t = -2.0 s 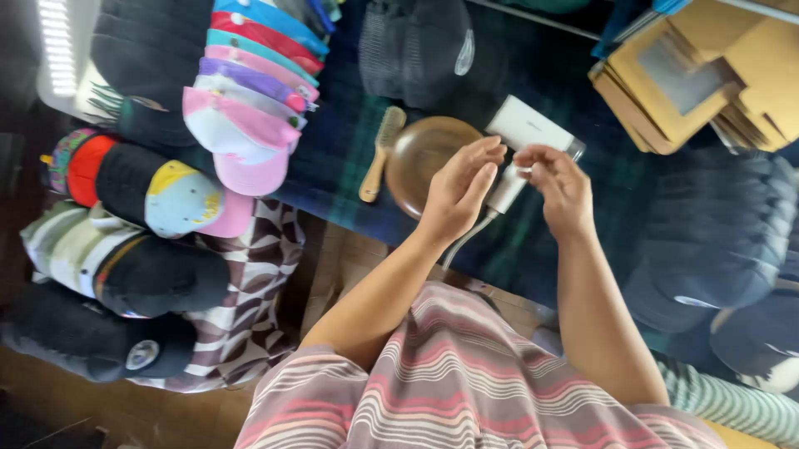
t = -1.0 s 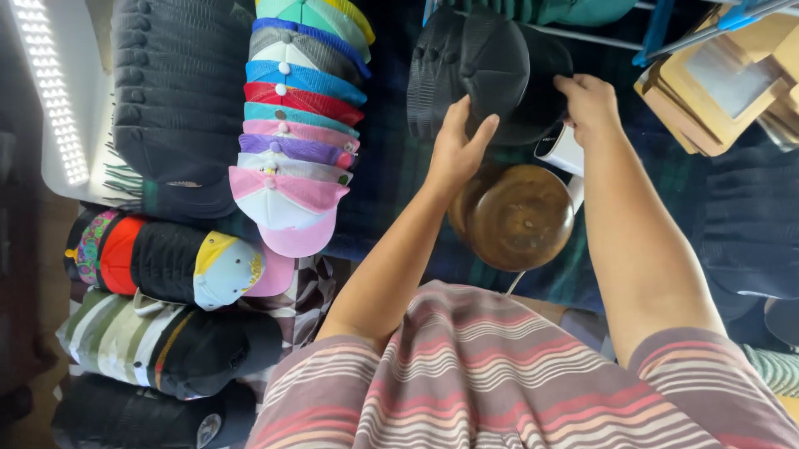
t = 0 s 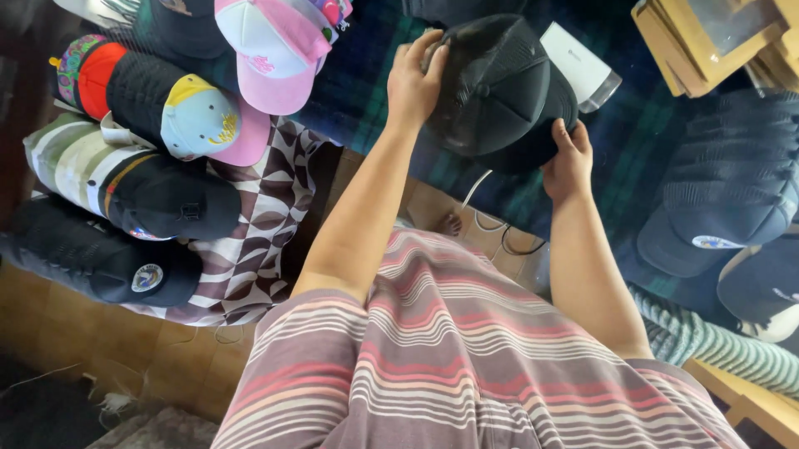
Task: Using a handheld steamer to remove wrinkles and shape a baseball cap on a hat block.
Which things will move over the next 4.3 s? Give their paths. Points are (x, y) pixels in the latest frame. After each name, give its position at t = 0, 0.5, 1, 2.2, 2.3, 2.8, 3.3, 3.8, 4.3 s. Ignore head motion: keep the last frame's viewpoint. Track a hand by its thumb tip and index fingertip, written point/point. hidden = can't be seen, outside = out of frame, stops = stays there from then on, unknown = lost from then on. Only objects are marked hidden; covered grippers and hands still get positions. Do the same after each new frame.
black mesh baseball cap: (499, 92) (489, 100) (473, 89) (474, 85) (473, 87) (479, 93) (471, 107) stops
left hand: (443, 50)/(441, 34) (457, 26)/(463, 33) outside/(491, 25) (480, 39)/(485, 25) (481, 30)/(491, 26) (421, 64)/(435, 60) (414, 117)/(421, 125) (419, 118)/(430, 128) (412, 123)/(431, 142)
right hand: (559, 119)/(558, 115) (522, 163)/(521, 156) (455, 183)/(456, 183) (515, 53)/(521, 38) (513, 56)/(519, 42) (536, 95)/(527, 98) (499, 169)/(494, 163) (492, 166)/(487, 162) (490, 173)/(473, 168)

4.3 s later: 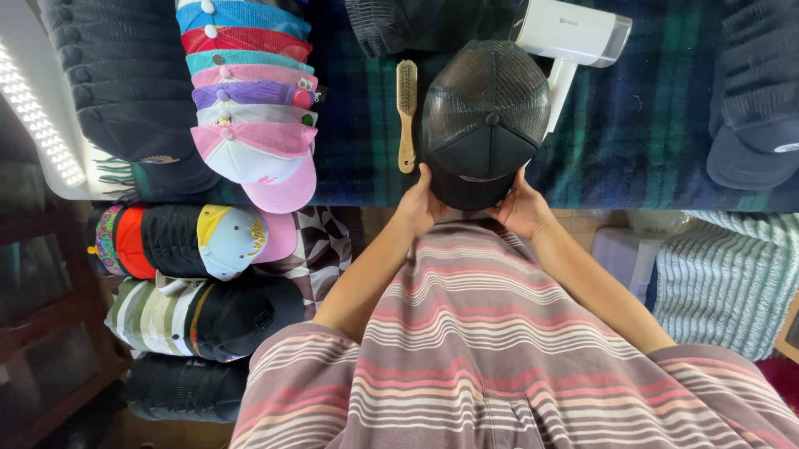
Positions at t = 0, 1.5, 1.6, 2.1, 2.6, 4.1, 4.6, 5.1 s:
black mesh baseball cap: (484, 122) (484, 124) (484, 121) (482, 124) (480, 125) (479, 133) (472, 134) (479, 128)
left hand: (425, 160)/(448, 163) (417, 137)/(407, 116) (419, 152)/(416, 129) (425, 142)/(443, 157) (420, 150)/(444, 160) (458, 130)/(458, 99) (453, 87)/(464, 63) (408, 142)/(414, 121)
right hand: (521, 169)/(503, 172) (531, 141)/(520, 147) (530, 141)/(520, 145) (514, 146)/(502, 155) (508, 156)/(496, 164) (518, 125)/(524, 92) (499, 101)/(506, 64) (547, 102)/(564, 82)

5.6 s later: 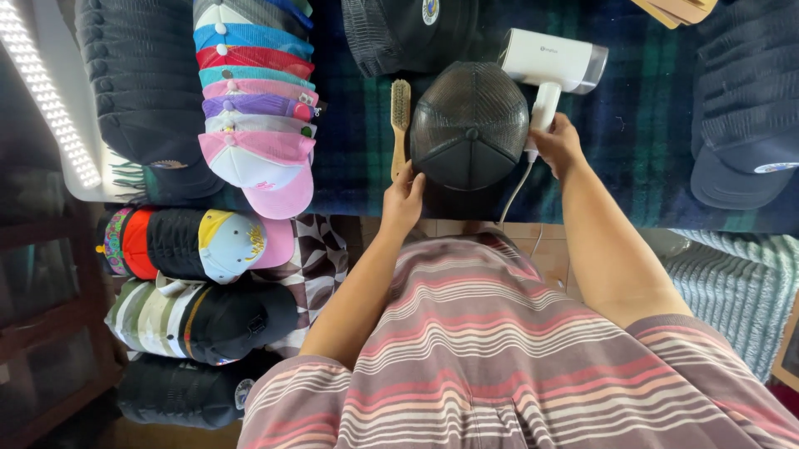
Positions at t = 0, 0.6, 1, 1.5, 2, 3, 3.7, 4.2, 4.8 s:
white handheld steamer: (552, 66) (622, 71) (625, 98) (619, 102) (552, 128) (502, 57) (468, 55) (406, 65) (352, 141)
left hand: (421, 176)/(416, 160) (403, 145)/(387, 121) (471, 132)/(464, 106) (473, 135)/(464, 108) (479, 167)/(455, 121) (452, 178)/(437, 126) (451, 173)/(432, 128) (443, 177)/(409, 144) (438, 195)/(408, 160)
right hand: (531, 131)/(544, 115) (588, 123)/(600, 103) (598, 156)/(609, 124) (599, 166)/(604, 143) (544, 192)/(545, 179) (515, 106)/(532, 83) (488, 102)/(504, 67) (440, 96)/(458, 50) (391, 124)/(368, 108)

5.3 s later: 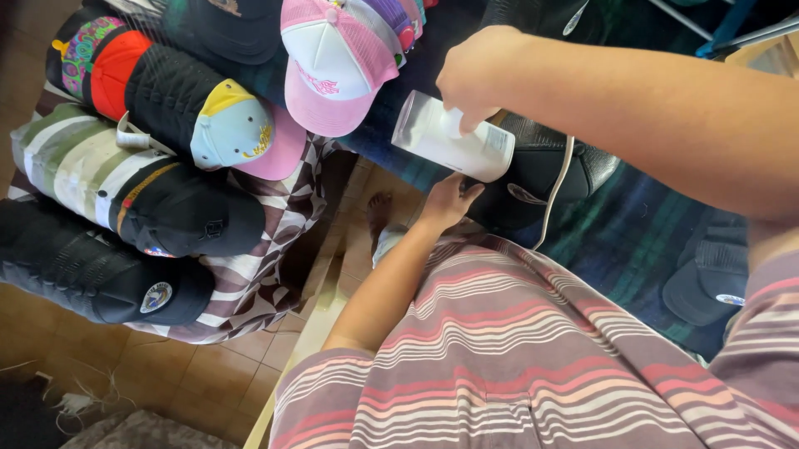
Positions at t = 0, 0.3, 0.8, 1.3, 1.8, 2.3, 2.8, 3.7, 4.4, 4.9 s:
black mesh baseball cap: (539, 168) (546, 163) (543, 156) (529, 163) (506, 155) (547, 166) stops
white handheld steamer: (454, 135) (459, 108) (536, 77) (605, 49) (697, 119) (675, 164) (662, 178) (628, 204) (656, 178) (644, 193)
left hand: (481, 187)/(472, 184) (482, 186)/(475, 168) (477, 186)/(469, 172) (472, 189)/(464, 177) (468, 187)/(450, 171) (588, 125)/(599, 108) (590, 130)/(601, 108) stops
right hand: (460, 127)/(463, 106) (462, 105)/(470, 70) unknown

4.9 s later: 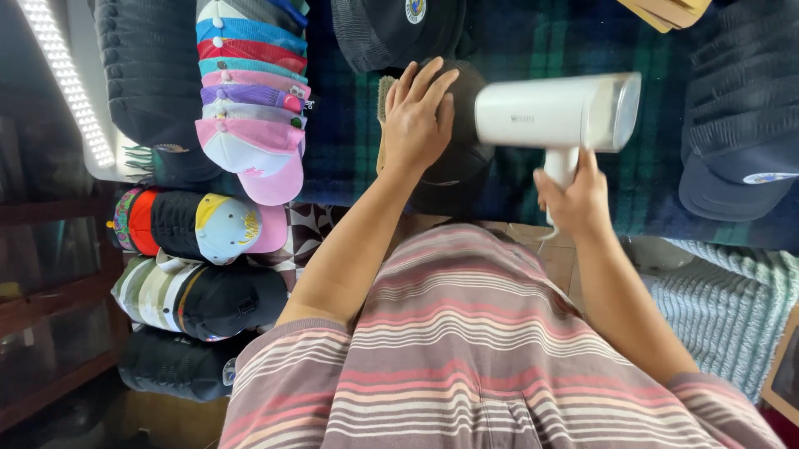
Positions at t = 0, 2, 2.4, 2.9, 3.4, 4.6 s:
white handheld steamer: (558, 117) (448, 63) (488, 59) (467, 61) (456, 68) (515, 165)
left hand: (448, 97)/(454, 74) (259, 291)/(284, 278) (285, 224)/(314, 211) (445, 147)/(391, 92) (447, 145)/(396, 84) (470, 91)/(485, 75)
right hand: (540, 175)/(559, 154) (488, 96)/(481, 34) (519, 109)/(546, 53) (509, 115)/(513, 60) (498, 118)/(504, 56) (500, 222)/(526, 203)

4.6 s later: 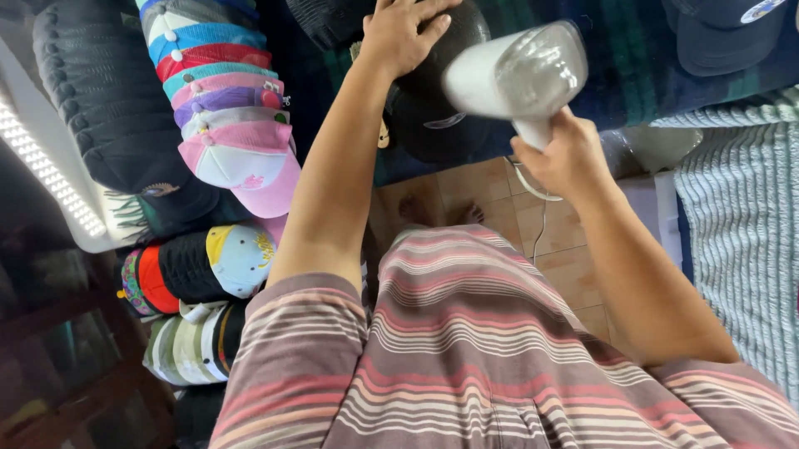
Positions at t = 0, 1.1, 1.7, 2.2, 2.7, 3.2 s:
white handheld steamer: (516, 77) (387, 116) (359, 114) (393, 167) (416, 172) (399, 172)
left hand: (447, 18)/outside (409, 174)/(406, 141) (374, 145)/(377, 146) (419, 176)/(401, 171) (441, 171)/(436, 176) (430, 169)/(421, 171)
right hand: (519, 141)/(538, 115) (394, 199)/(411, 138) (413, 42)/(395, 27) (404, 33)/(386, 21) unknown

